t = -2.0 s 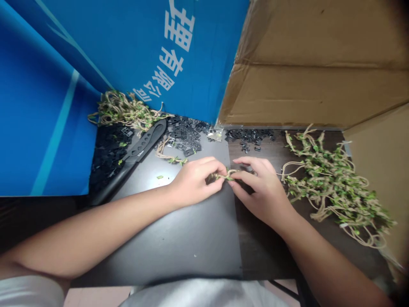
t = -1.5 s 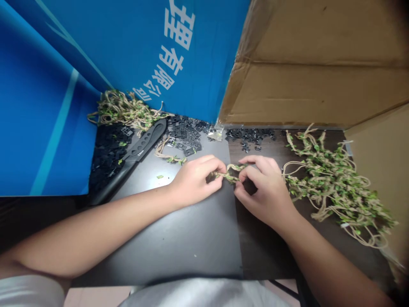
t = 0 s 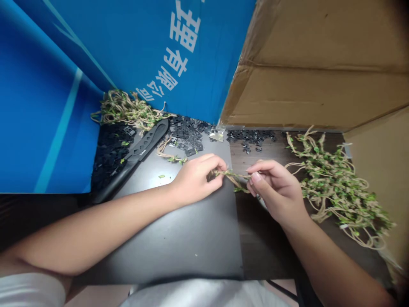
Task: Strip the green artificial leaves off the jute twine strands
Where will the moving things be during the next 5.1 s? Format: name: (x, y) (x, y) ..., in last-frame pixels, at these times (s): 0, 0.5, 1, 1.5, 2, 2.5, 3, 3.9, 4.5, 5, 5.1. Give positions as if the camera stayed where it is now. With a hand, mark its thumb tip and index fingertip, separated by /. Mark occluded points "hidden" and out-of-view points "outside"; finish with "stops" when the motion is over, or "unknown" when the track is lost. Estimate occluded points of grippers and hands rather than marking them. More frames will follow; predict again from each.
jute twine strand with green leaves: (228, 174) (230, 174) (231, 177) (229, 182) (230, 179) (227, 184) (228, 177) stops
left hand: (219, 176)/(223, 173) (219, 175)/(228, 174) (226, 182)/(224, 180) (221, 190)/(222, 189) (216, 185)/(224, 188) (212, 188)/(219, 194) (212, 183)/(221, 185) (215, 174)/(214, 175) (215, 175)/(217, 176) (220, 178)/(226, 172) (222, 179)/(225, 174)
right hand: (252, 178)/(248, 174) (248, 172)/(248, 174) (250, 173)/(250, 176) (250, 172)/(249, 175) (247, 170)/(247, 176) (243, 173)/(243, 177) (245, 173)/(249, 181) (256, 168)/(271, 187) (255, 166)/(271, 186) (255, 167)/(267, 186) (254, 167)/(266, 186)

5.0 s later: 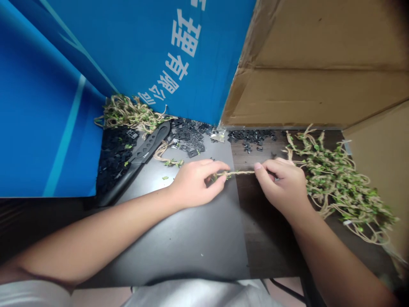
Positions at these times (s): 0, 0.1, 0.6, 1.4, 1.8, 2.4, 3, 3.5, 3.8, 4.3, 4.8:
jute twine strand with green leaves: (229, 173) (230, 174) (231, 173) (227, 182) (225, 184) (227, 187) (227, 184) (232, 182) (235, 181) (228, 177) (227, 182)
left hand: (223, 178)/(228, 172) (225, 179)/(228, 174) (225, 179)/(225, 179) (226, 185)/(228, 183) (223, 188)/(224, 186) (222, 198)/(242, 180) (222, 185)/(225, 189) (234, 188)/(233, 191) (234, 187)/(238, 187) (226, 179)/(234, 178) (227, 188)/(227, 189)
right hand: (257, 166)/(270, 185) (256, 167)/(269, 184) (247, 172)/(246, 172) (236, 185)/(229, 177) (233, 189)/(228, 190) (233, 188)/(231, 189) (235, 187)/(233, 187) (239, 181)/(234, 180) (239, 180)/(231, 177) (229, 186)/(233, 189) (232, 184)/(235, 185)

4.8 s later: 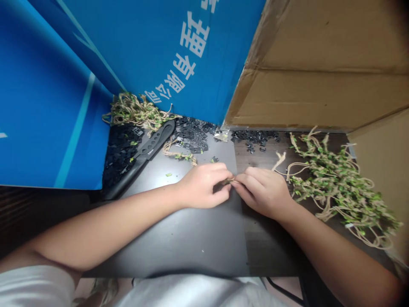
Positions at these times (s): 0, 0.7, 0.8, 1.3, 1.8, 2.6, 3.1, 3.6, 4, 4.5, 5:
jute twine strand with green leaves: (229, 180) (229, 181) (229, 181) (230, 181) (229, 179) (232, 175) (231, 176) (232, 175) stops
left hand: (229, 186)/(229, 187) (228, 185)/(227, 187) (228, 186)/(227, 187) (227, 184)/(228, 184) (231, 182)/(228, 182) (228, 176)/(229, 176) (228, 176)/(228, 177) (231, 177)/(230, 177) (234, 181)/(232, 181) (233, 176)/(232, 177) (233, 178)/(232, 177)
right hand: (234, 182)/(237, 183) (233, 182)/(235, 183) (233, 182)/(235, 183) (232, 184)/(234, 184) (235, 180)/(234, 180) (239, 176)/(237, 177) (236, 182)/(233, 178) (237, 178)/(235, 178) stops

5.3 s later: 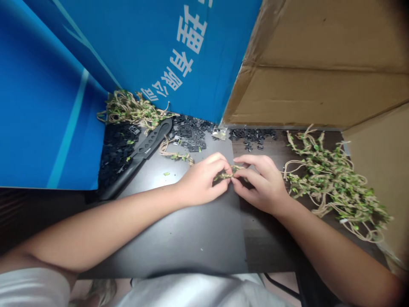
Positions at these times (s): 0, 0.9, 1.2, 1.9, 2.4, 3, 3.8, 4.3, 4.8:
left hand: (227, 179)/(230, 177) (224, 175)/(226, 175) (221, 173)/(222, 175) (220, 173)/(221, 174) (220, 172)/(220, 173) (220, 173)/(220, 173) (220, 172)/(219, 173) (221, 173)/(220, 174) (224, 176)/(222, 177)
right hand: (235, 178)/(237, 177) (233, 176)/(234, 173) (236, 177)/(236, 178) (236, 175)/(235, 175) (236, 177)/(235, 177) (238, 177)/(239, 177) (239, 172)/(243, 176) (254, 158)/(253, 161) (232, 178)/(226, 172)

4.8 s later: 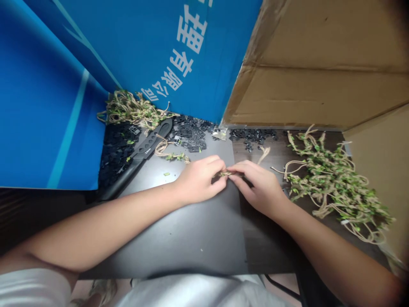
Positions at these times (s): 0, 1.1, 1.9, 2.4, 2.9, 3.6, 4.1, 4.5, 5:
left hand: (224, 177)/(223, 178) (227, 176)/(224, 179) (226, 178)/(224, 181) (225, 179)/(223, 182) (226, 185)/(225, 179) (226, 181)/(230, 173) (227, 181)/(226, 185) (231, 182)/(229, 189) (233, 177)/(236, 181)
right hand: (232, 179)/(226, 173) (233, 180)/(232, 179) (234, 180)/(232, 181) (233, 181)/(231, 182) (233, 180)/(230, 181) (235, 182)/(234, 181) (236, 179)/(237, 177) (238, 176)/(233, 170) (235, 179)/(233, 179)

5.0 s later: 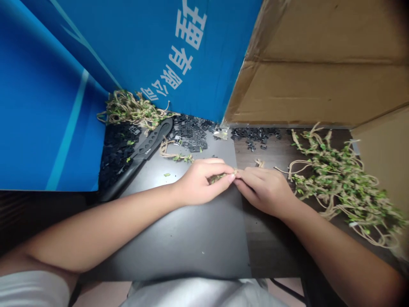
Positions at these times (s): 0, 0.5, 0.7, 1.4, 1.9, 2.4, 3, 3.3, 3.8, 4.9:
jute twine strand with green leaves: (234, 174) (234, 171) (231, 174) (229, 181) (228, 180) (231, 185) (231, 178) (232, 178) (232, 176) (232, 174)
left hand: (235, 178)/(237, 182) (231, 177)/(238, 175) (229, 179)/(234, 179) (231, 186)/(224, 189) (228, 185)/(228, 185) (228, 185)/(227, 187) (232, 181)/(232, 182) (233, 181)/(234, 177) (230, 178)/(230, 178) (235, 181)/(235, 181)
right hand: (237, 180)/(235, 180) (234, 183)/(236, 183) (235, 184)/(236, 183) (234, 181)/(238, 180) (234, 184)/(236, 184) (234, 187)/(236, 188) (240, 179)/(236, 178) (240, 179)/(235, 180) (245, 175)/(237, 178) (240, 178)/(240, 178)

